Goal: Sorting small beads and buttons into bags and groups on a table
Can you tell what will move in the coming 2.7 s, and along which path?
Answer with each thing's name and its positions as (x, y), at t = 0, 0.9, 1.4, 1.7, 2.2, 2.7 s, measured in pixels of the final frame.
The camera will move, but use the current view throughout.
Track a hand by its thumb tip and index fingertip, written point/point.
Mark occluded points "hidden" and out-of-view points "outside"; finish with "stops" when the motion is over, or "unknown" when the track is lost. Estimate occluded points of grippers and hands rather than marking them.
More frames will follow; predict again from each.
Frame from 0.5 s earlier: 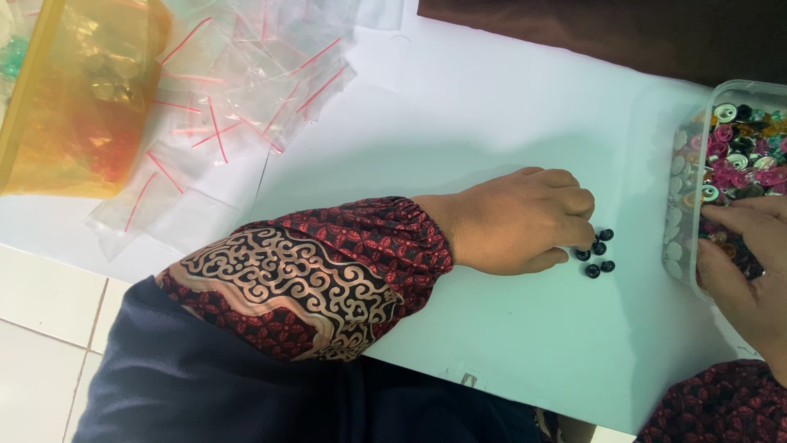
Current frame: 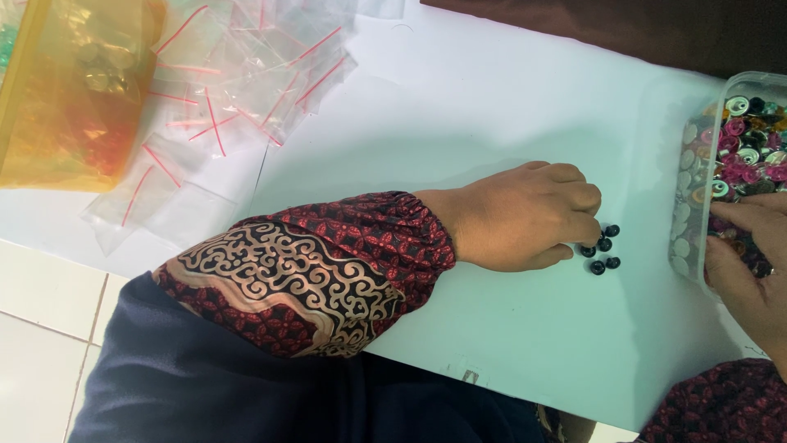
right hand: (705, 237)/(716, 196) (709, 240)/(715, 203) (709, 240)/(706, 206) (710, 238)/(701, 209) (707, 239)/(698, 211) (705, 235)/(696, 215)

